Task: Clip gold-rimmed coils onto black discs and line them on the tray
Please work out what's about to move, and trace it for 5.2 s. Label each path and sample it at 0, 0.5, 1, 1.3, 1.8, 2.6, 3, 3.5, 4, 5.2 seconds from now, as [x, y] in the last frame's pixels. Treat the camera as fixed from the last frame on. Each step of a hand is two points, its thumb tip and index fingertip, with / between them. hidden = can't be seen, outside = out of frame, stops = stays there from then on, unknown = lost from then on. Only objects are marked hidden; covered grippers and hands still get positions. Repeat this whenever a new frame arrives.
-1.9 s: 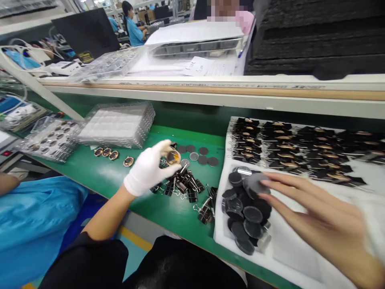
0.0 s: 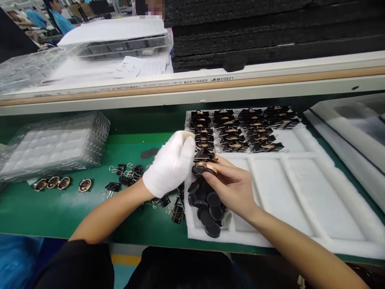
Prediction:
gold-rimmed coil: [206, 169] [214, 169] [213, 157] [214, 161] [210, 165] [203, 183] [195, 187] [178, 196] [181, 191] [193, 184]
black disc: [204, 172] [213, 171] [212, 161] [214, 165] [209, 167] [204, 182] [196, 187] [177, 200] [180, 195] [191, 186]
black binder clip: [203, 155] [214, 151] [196, 151] [201, 152] [197, 160] [199, 195] [189, 201] [169, 205] [172, 200] [182, 191]
black binder clip: hidden hidden hidden hidden hidden hidden [146, 160] [183, 183] [185, 180] [188, 178]
left hand: [191, 137]/[194, 140] [208, 110]/[210, 144] [186, 108]/[193, 143] [186, 116]/[192, 143] [183, 126]/[188, 152] [134, 165]/[124, 172] [140, 157]/[129, 170] [173, 173]/[171, 178] [180, 162]/[179, 174] [198, 136]/[185, 167]
right hand: [203, 172]/[199, 163] [211, 172]/[208, 162] [214, 168]/[206, 155] [210, 169]/[209, 151] [205, 173]/[211, 152] [207, 180]/[199, 177] [194, 184]/[187, 183] [176, 201]/[173, 191] [180, 197]/[177, 186] [187, 192]/[190, 175]

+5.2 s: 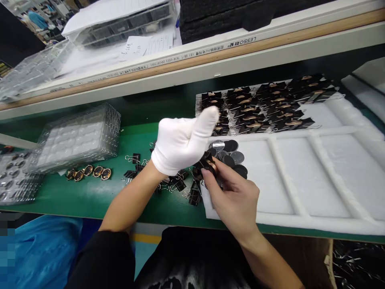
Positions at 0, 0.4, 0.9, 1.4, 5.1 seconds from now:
black binder clip: [199, 172] [202, 173] [206, 172] [207, 168] hidden
gold-rimmed coil: [106, 174] [106, 174] [106, 174] [106, 174] [140, 169]
left hand: [217, 107]/[201, 147] [239, 104]/[209, 142] [237, 107]/[223, 128] [219, 103]/[209, 143] [142, 176]/[140, 178]
right hand: [204, 173]/[206, 156] [205, 169]/[203, 161] [199, 168]/[201, 162] [202, 174]/[202, 153] [231, 185]/[229, 168]

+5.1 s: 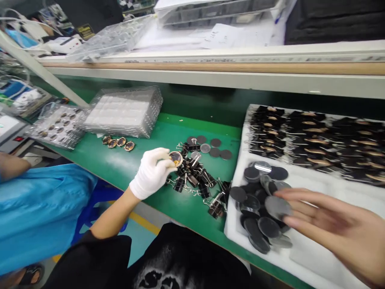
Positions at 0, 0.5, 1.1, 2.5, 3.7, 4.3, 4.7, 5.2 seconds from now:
gold-rimmed coil: [175, 158] [321, 182] [321, 177] [306, 197] [311, 160] [357, 157] [345, 175] [328, 199]
black disc: [278, 208] [272, 183] [266, 180] [277, 207] [285, 174] [322, 166] [281, 177] [273, 198]
black binder clip: hidden hidden hidden [258, 186] [281, 177] [308, 182] [282, 194] [295, 203]
black binder clip: hidden [213, 142] [213, 142] [213, 142] [213, 142] [196, 142] [190, 142] [291, 172]
left hand: [174, 165]/[171, 166] [257, 185]/[249, 190] [263, 183]/[269, 171] [243, 196]/[224, 179] [261, 180]/[229, 178] [193, 148]/[175, 148] [191, 138]/[176, 145] [262, 175]/[242, 179]
right hand: [283, 217]/[283, 197] [274, 188]/[275, 168] [268, 188]/[268, 175] [270, 203]/[264, 200] [280, 174]/[269, 168] [322, 163]/[310, 171] [283, 176]/[267, 175] [268, 196]/[263, 189]

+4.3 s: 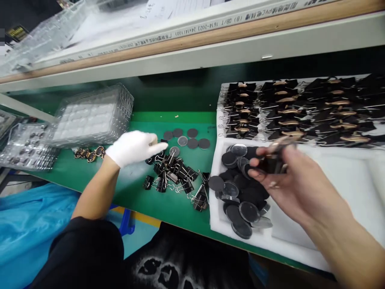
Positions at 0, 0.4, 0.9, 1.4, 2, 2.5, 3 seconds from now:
gold-rimmed coil: [282, 145] [246, 162] [238, 184] [235, 197] [242, 206] [247, 205] [257, 186]
black disc: [284, 144] [247, 164] [239, 189] [237, 195] [241, 202] [247, 209] [256, 189]
black binder clip: [273, 165] [248, 181] [259, 190] [269, 196] hidden hidden [276, 190]
black binder clip: [162, 141] [160, 140] [243, 162] [246, 168] [225, 190] [237, 186] [241, 189]
left hand: [166, 146]/[148, 149] [163, 135]/[150, 146] [225, 166]/[211, 173] [226, 172]/[215, 171] [224, 201]/[194, 178] [220, 191]/[193, 182] [222, 194]/[194, 191]
right hand: [283, 142]/[275, 152] [247, 163]/[235, 163] [235, 187]/[228, 181] [234, 186]/[244, 192] [237, 198]/[229, 199] [241, 203]/[234, 203] [251, 193]/[246, 194]

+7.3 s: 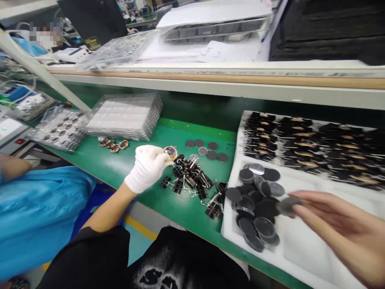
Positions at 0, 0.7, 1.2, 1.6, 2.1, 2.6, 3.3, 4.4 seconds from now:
gold-rimmed coil: [170, 153] [262, 179] [301, 186] [302, 181] [294, 199] [268, 181] [260, 183] [288, 171]
black disc: [289, 206] [264, 181] [302, 189] [303, 184] [295, 202] [269, 185] [261, 186] [288, 174]
black binder clip: hidden hidden hidden hidden [215, 143] [255, 169] [250, 174] [261, 182]
left hand: [170, 161]/[165, 160] [255, 185]/[253, 169] [216, 145]/[205, 147] [204, 161]/[188, 159] [209, 137]/[194, 147] [238, 178]/[221, 172] [246, 190]/[215, 173] [251, 190]/[225, 186]
right hand: [291, 210]/[290, 195] [273, 176]/[266, 170] [301, 190]/[296, 181] [305, 183]/[297, 179] [295, 199]/[285, 192] [268, 184]/[261, 179] [258, 186]/[254, 181] [284, 172]/[279, 170]

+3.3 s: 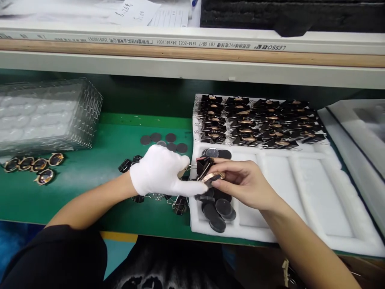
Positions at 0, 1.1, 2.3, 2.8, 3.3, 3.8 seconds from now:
gold-rimmed coil: [212, 177] [234, 158] [252, 150] [213, 184] [220, 193] [235, 178]
black disc: [213, 181] [234, 161] [253, 153] [214, 189] [221, 196] [235, 181]
black binder clip: [204, 167] [214, 172] [246, 162] hidden hidden hidden
black binder clip: hidden hidden hidden [201, 169] [205, 178] [208, 169]
left hand: [202, 185]/[171, 175] [207, 183]/[184, 186] [151, 158]/[149, 161] [192, 163]/[176, 176] [200, 196]/[173, 185] [198, 177]/[175, 179]
right hand: [210, 182]/[207, 176] [230, 161]/[227, 157] [253, 146]/[242, 147] [212, 189]/[201, 188] [216, 196]/[212, 199] [230, 181]/[222, 181]

